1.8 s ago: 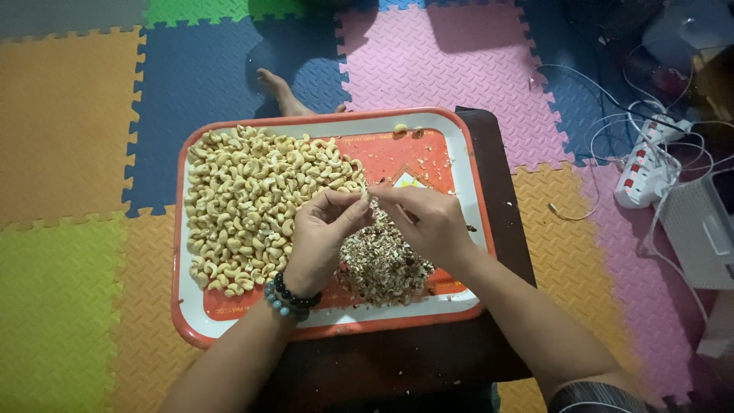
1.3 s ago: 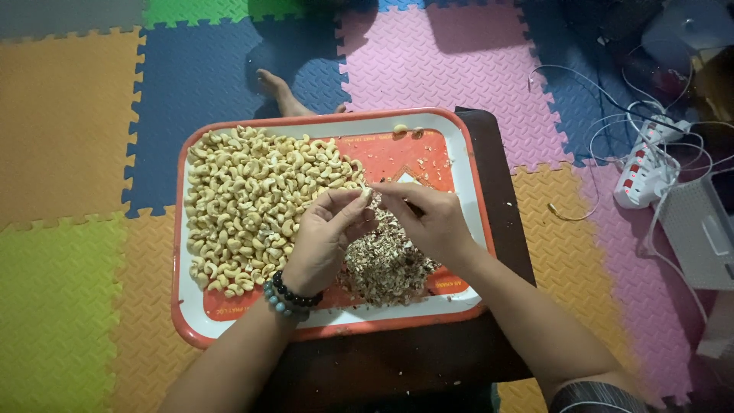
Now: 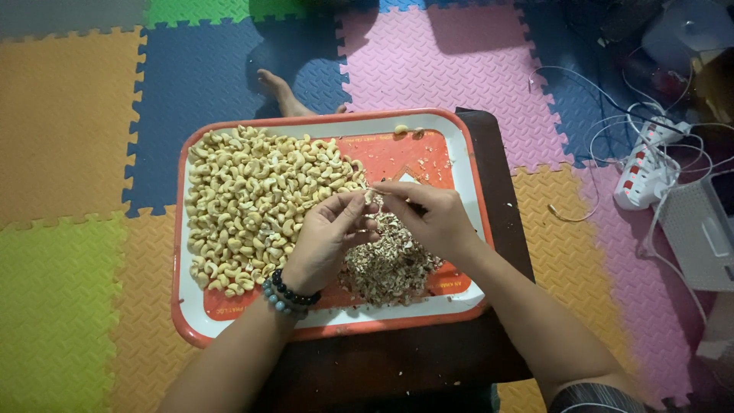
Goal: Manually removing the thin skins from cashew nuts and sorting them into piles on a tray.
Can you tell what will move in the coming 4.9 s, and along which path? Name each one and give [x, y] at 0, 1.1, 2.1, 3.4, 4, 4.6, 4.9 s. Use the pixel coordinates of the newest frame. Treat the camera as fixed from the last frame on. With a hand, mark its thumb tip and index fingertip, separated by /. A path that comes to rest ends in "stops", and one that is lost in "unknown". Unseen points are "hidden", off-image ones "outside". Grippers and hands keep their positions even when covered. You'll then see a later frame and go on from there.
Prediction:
small black-handled knife: [416, 208] [435, 154] [402, 194] [412, 213] [470, 220] [467, 228] [413, 213]
whole cashew nut: [400, 130] [400, 130] [372, 200] stops
left hand: [360, 195]/[370, 197] [359, 199]/[360, 187] [370, 207]/[369, 191] [366, 198]/[368, 183] [365, 199]/[370, 189] [370, 206]/[367, 193] [367, 198]/[371, 193]
right hand: [390, 195]/[376, 185] [414, 157]/[399, 151] [379, 203]/[369, 179] [384, 203]/[373, 181] [389, 200]/[368, 190] [386, 207]/[369, 192] [388, 198]/[371, 185]

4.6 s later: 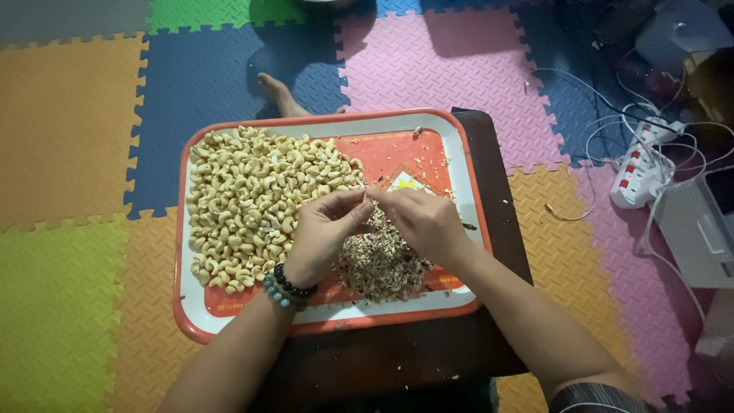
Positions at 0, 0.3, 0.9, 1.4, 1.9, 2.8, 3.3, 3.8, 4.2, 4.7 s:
small black-handled knife: [464, 225] [412, 210] [466, 226] [413, 210] [413, 206] [467, 225] [499, 177] [452, 192] [408, 206] [414, 202]
cashew piece with brown skin: [416, 132] [416, 132] [416, 132] [416, 132] [416, 132] [416, 132] [416, 132] [415, 159] [375, 202] [375, 205]
left hand: [369, 204]/[367, 191] [366, 196]/[370, 191] [366, 199]/[371, 191] [361, 197]/[371, 189] [364, 198]/[373, 193] [357, 197]/[372, 187] [342, 186]/[314, 160] [372, 210]/[373, 189] [376, 212]/[374, 203] [376, 210]/[378, 205]
right hand: [385, 205]/[368, 190] [386, 196]/[370, 183] [387, 198]/[372, 188] [387, 202]/[376, 187] [388, 195]/[373, 185] [385, 204]/[368, 189] [431, 138]/[421, 122] [410, 160]/[413, 153] [382, 206]/[380, 195] [384, 207]/[384, 204]

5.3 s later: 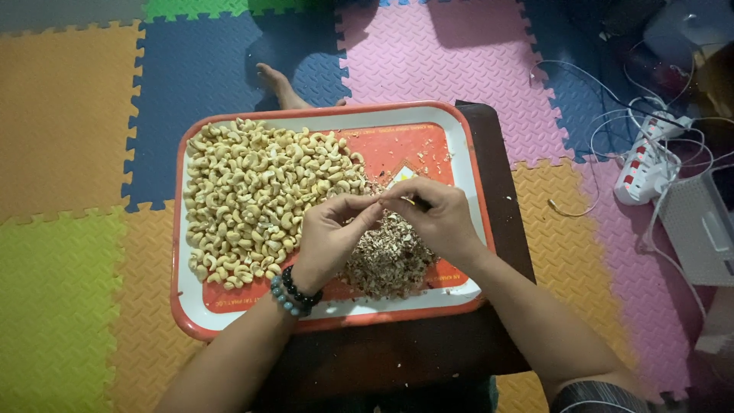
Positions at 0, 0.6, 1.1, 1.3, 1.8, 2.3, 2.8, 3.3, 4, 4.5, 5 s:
left hand: [380, 207]/[378, 201] [374, 201]/[376, 193] [381, 212]/[375, 199] [381, 212]/[377, 201] [372, 202]/[374, 189] [371, 200]/[377, 192] [377, 206]/[378, 197] [368, 195]/[371, 190] [372, 198]/[370, 192] [375, 201]/[374, 193] [375, 203]/[375, 194]
right hand: [385, 201]/[386, 196] [397, 198]/[392, 185] [385, 205]/[388, 202] [389, 207]/[387, 205] [389, 201]/[386, 197] [391, 197]/[388, 193] [388, 197]/[387, 195] [393, 198]/[379, 182] [389, 203]/[377, 185] [390, 203]/[379, 195] [392, 201]/[383, 191]

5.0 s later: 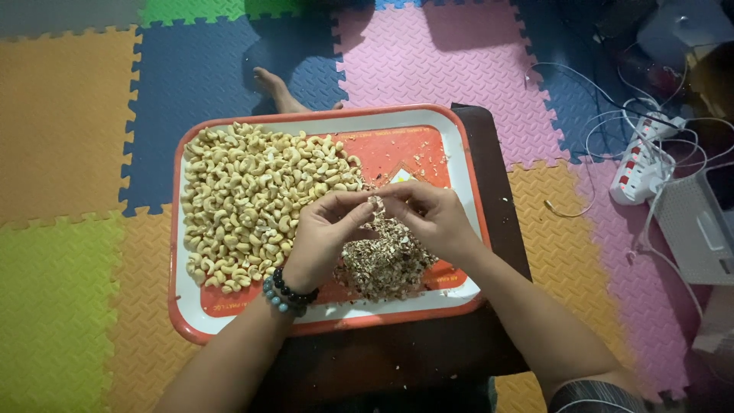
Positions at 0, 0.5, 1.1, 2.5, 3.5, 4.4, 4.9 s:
small black-handled knife: [416, 208] [415, 210] [414, 214] [413, 210] [429, 206] [410, 194] [405, 213]
small cashew fragment: hidden hidden hidden hidden [356, 198] [376, 205] [376, 208]
left hand: [372, 205]/[372, 195] [371, 204]/[373, 194] [370, 212]/[369, 196] [368, 208]/[365, 198] [342, 210]/[359, 196] [371, 212]/[372, 199] [371, 209]/[373, 205]
right hand: [389, 202]/[379, 193] [384, 206]/[377, 197] [384, 211]/[376, 204] [380, 202]/[374, 196] [390, 203]/[377, 178] [378, 212]/[384, 166] [373, 210]/[374, 186]

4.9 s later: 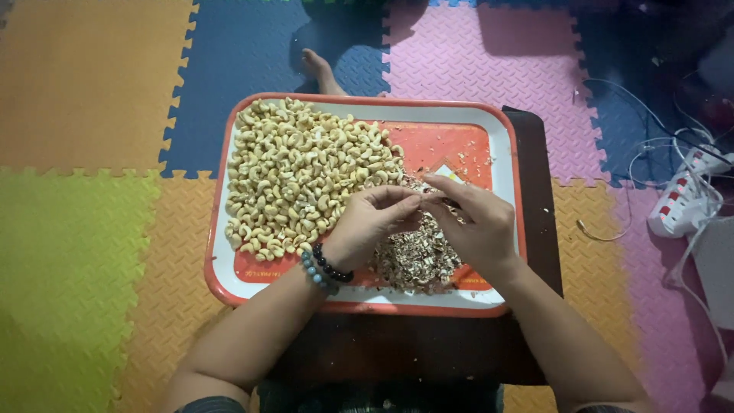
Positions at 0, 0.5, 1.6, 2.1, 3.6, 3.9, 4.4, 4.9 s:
small black-handled knife: [454, 206] [449, 210] [465, 190] [466, 188] [465, 194] [462, 194] [465, 190] [475, 177]
left hand: [416, 199]/[417, 197] [413, 193]/[415, 193] [417, 196]/[416, 191] [419, 193]/[419, 188] [415, 192]/[412, 191] [415, 191]/[415, 192] [416, 203]/[417, 199] [378, 139]/[392, 140]
right hand: [420, 201]/[427, 177] [436, 192]/[424, 178] [425, 200]/[440, 156] [431, 193]/[444, 153] [425, 197]/[444, 151] [422, 198]/[441, 152] [428, 203]/[441, 152] [452, 183]/[470, 131]

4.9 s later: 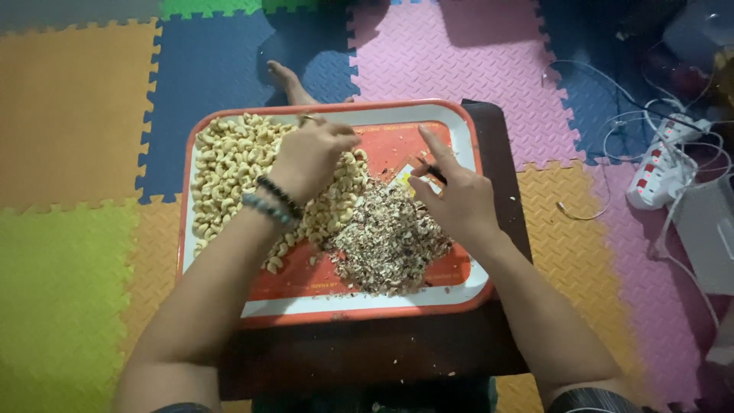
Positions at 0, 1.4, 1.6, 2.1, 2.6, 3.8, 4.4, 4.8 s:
small black-handled knife: [436, 173] [404, 209] [403, 212] [402, 217] [403, 214] [463, 229] [460, 225] [409, 202]
left hand: [341, 141]/[355, 142] [359, 200]/[362, 181] [359, 200]/[362, 184] [362, 205]/[363, 191] [362, 206]/[362, 193] [370, 206]/[362, 194] [371, 206]/[363, 193] [368, 196]/[365, 186]
right hand: [415, 180]/[424, 127] [379, 200]/[364, 177] [378, 202]/[363, 180] [376, 199]/[362, 185] [377, 201]/[362, 182] [380, 198]/[360, 183] [377, 199]/[358, 183] [388, 195]/[373, 174]

